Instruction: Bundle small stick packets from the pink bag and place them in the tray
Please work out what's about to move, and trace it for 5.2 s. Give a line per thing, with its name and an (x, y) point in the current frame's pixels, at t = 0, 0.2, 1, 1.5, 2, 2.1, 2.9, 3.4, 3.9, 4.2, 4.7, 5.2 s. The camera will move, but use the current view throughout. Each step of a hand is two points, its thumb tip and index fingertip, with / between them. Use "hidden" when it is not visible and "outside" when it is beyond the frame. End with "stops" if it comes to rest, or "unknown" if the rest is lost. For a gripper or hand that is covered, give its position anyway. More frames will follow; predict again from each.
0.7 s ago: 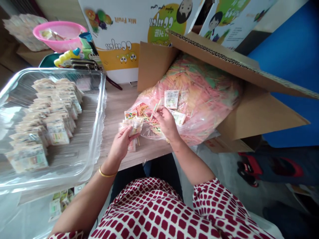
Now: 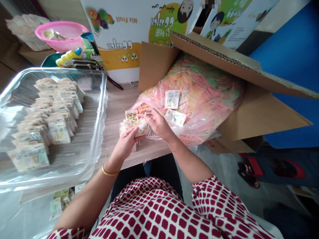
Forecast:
small clear printed packet: (142, 127) (144, 128) (137, 141) (137, 141) (122, 142) (125, 134) (125, 134) (125, 134) (125, 134) (125, 134) hidden hidden
small clear printed packet: (172, 100) (172, 100) (172, 100) (172, 100) (172, 100) (172, 100) (172, 100) (172, 100) (174, 97) (169, 98) (135, 137) (132, 132)
left hand: (138, 126)/(143, 124) (144, 130)/(147, 124) (145, 141)/(146, 140) (141, 142)/(145, 137) (132, 157)/(133, 152) (131, 152)/(133, 149) (130, 147)/(132, 145) (132, 145)/(134, 143) (133, 150)/(134, 148) (134, 139)/(134, 130) (133, 136)/(136, 133) (130, 131)/(133, 129)
right hand: (144, 115)/(139, 114) (147, 110)/(137, 115) (137, 135)/(129, 123) (139, 131)/(137, 130) (128, 137)/(127, 136) (137, 128)/(136, 129) (150, 118)/(147, 117) (163, 108)/(164, 107) (181, 101)/(182, 102) (172, 107)/(169, 112) (149, 113)/(147, 110) (150, 113)/(149, 111)

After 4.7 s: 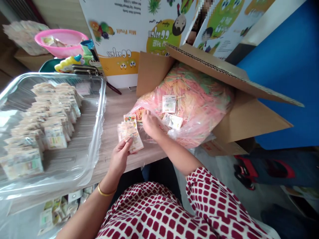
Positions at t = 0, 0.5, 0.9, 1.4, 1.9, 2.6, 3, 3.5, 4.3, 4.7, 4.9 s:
small clear printed packet: (134, 141) (131, 136) (135, 132) (140, 126) (145, 129) (146, 130) (147, 131) (146, 129) stops
small bunch of colored candy sticks: hidden hidden (147, 122) (149, 122) (159, 117) (159, 115) (158, 117) (152, 121) (147, 125) hidden hidden
left hand: (132, 140)/(134, 136) (129, 135)/(132, 133) (135, 130)/(138, 129) (142, 128)/(141, 128) (142, 130)/(144, 129) (145, 131)/(148, 129) (144, 132)/(148, 130) (144, 131)/(147, 128) (144, 127)/(146, 125) (148, 132)/(149, 128) (147, 133)/(148, 130)
right hand: (148, 117)/(146, 114) (148, 117)/(147, 115) (150, 116)/(147, 112) (145, 122)/(145, 119) (161, 104)/(157, 117) (160, 107)/(156, 121) (157, 111)/(150, 124) (152, 113)/(142, 121) (148, 114)/(138, 117) (154, 108)/(148, 104) (148, 117)/(146, 112)

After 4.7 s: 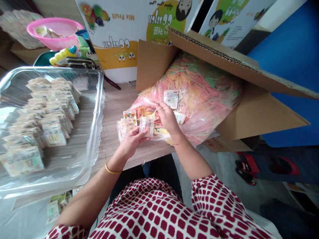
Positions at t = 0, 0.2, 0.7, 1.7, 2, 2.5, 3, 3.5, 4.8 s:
small clear printed packet: (147, 127) (144, 127) (127, 136) hidden hidden hidden hidden hidden hidden
stack of filled stick packets: (125, 129) (125, 129) (125, 133) (125, 141) (126, 143) (126, 147) (81, 118) (49, 143) (57, 149)
left hand: (148, 130)/(150, 125) (147, 131)/(148, 128) (129, 147)/(112, 134) (133, 148)/(121, 131) (132, 150)/(122, 136) (130, 149)/(124, 137) (118, 179)/(118, 168) (67, 185)/(41, 184) (69, 175)/(67, 167)
right hand: (154, 104)/(148, 100) (148, 114)/(146, 108) (126, 135)/(126, 133) (136, 129)/(127, 126) (123, 157)/(118, 130) (128, 150)/(118, 140) (82, 130)/(85, 108) (46, 147)/(45, 135) (35, 128)/(29, 109)

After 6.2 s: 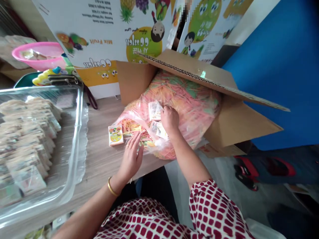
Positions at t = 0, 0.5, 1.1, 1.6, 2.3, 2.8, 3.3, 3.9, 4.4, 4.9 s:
small clear printed packet: (156, 110) (165, 113) (119, 146) (116, 144) (121, 141) (124, 139) (128, 140) (129, 143) stops
small bunch of colored candy sticks: hidden hidden hidden hidden (131, 130) (132, 132) (135, 125) (136, 129) (130, 134) (130, 137)
left hand: (142, 148)/(143, 135) (144, 141)/(146, 134) (118, 149)/(120, 146) (114, 146)/(118, 143) (119, 144)/(123, 143) (119, 144)/(125, 141) (122, 145)/(126, 142) (124, 146)/(129, 143) stops
right hand: (162, 111)/(163, 110) (163, 118)/(163, 123) (135, 134)/(133, 131) (137, 129)/(136, 127) (128, 129)/(130, 129) (130, 123)/(132, 131) (136, 113)/(134, 123) (140, 113)/(140, 128) (132, 126)/(132, 140) (135, 123)/(133, 137)

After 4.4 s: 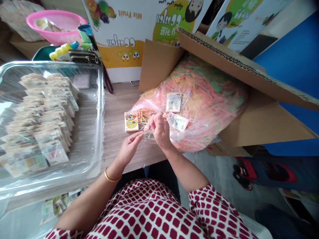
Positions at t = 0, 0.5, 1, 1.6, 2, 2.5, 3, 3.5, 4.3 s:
small clear printed packet: (147, 132) (148, 131) (148, 131) (148, 129) (148, 129) (148, 131) (147, 131) (146, 134) (139, 141)
small bunch of colored candy sticks: (156, 121) (153, 125) (152, 125) (150, 125) (150, 125) (149, 127) hidden hidden hidden
left hand: (143, 134)/(147, 131) (144, 134)/(148, 131) (144, 135)/(149, 130) (144, 133)/(148, 129) (145, 133)/(149, 129) (146, 131)/(149, 130) (149, 134)/(151, 130) (149, 136)/(150, 134) (139, 144)/(143, 143)
right hand: (160, 114)/(155, 128) (161, 111)/(155, 125) (163, 109)/(157, 120) (156, 114)/(147, 123) (156, 117)/(145, 124) (153, 113)/(142, 119) (151, 115)/(143, 118) (148, 122)/(144, 123) (163, 109)/(157, 110)

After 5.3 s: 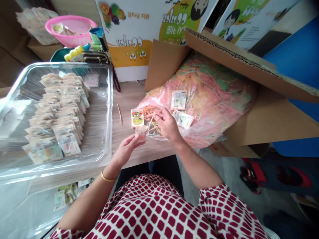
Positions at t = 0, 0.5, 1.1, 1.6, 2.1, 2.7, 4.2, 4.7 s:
small clear printed packet: (141, 134) (144, 134) (141, 130) (136, 123) stops
small clear printed packet: (179, 100) (179, 100) (179, 100) (179, 100) (191, 93) (137, 134) (145, 122) hidden
left hand: (140, 136)/(145, 134) (147, 140)/(150, 137) (134, 141)/(134, 136) (145, 144)/(145, 133) (145, 141)/(145, 131) (137, 135)/(138, 132) (145, 124)/(148, 125) unknown
right hand: (154, 115)/(152, 108) (147, 126)/(141, 126) (140, 125)/(138, 125) (181, 100)/(185, 99) (192, 99)/(187, 105) (153, 110)/(151, 108) unknown

